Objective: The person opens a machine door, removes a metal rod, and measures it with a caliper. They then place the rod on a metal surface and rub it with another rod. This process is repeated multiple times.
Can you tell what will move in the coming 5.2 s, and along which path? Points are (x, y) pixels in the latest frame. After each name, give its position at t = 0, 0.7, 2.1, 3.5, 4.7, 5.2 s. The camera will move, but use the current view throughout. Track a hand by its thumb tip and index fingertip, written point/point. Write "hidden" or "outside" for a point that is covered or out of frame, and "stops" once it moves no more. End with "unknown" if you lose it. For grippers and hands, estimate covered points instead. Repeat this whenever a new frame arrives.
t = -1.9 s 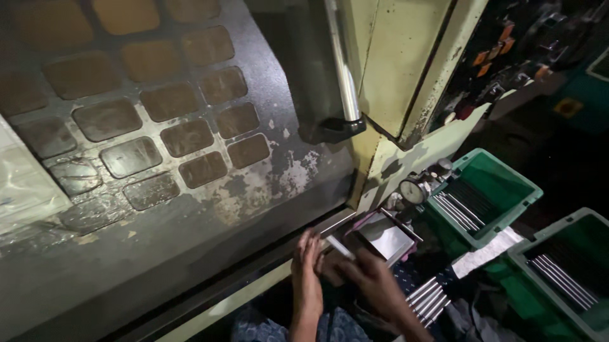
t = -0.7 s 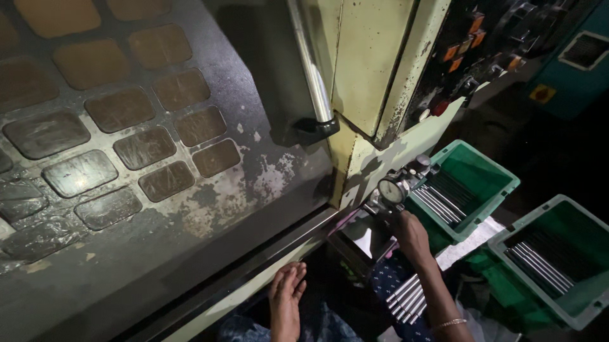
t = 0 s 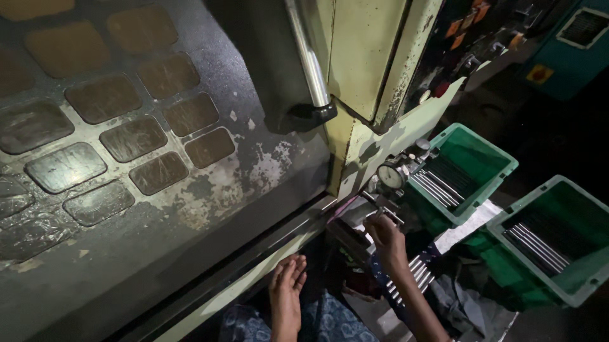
shiny metal rod: (386, 212) (387, 211) (439, 178) hidden hidden hidden
shiny metal rod: hidden hidden hidden (402, 266) (429, 253) (304, 157)
left hand: (290, 261)/(296, 254) (289, 258)/(297, 255) (314, 251)/(322, 249) (399, 261)/(391, 264) (359, 240)/(356, 224) (204, 116)/(165, 83)
right hand: (369, 229)/(368, 221) (372, 230)/(371, 215) (435, 188)/(433, 183) (433, 267)/(443, 250) (414, 233)/(398, 225) (286, 142)/(284, 119)

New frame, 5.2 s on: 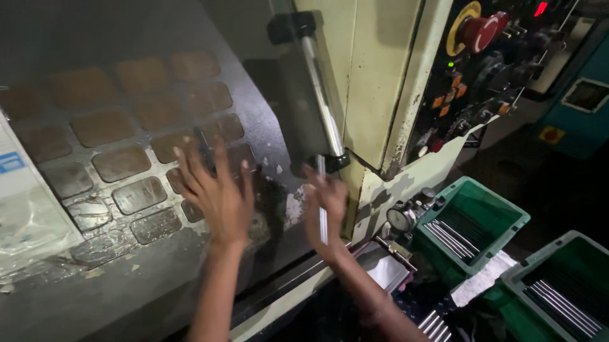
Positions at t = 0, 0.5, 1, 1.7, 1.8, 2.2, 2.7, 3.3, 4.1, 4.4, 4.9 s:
shiny metal rod: (323, 199) (273, 168) stops
left hand: (244, 163)/(218, 137) (235, 163)/(203, 142) stops
right hand: (308, 186)/(308, 168) (260, 162)/(263, 137) (263, 163)/(264, 138) stops

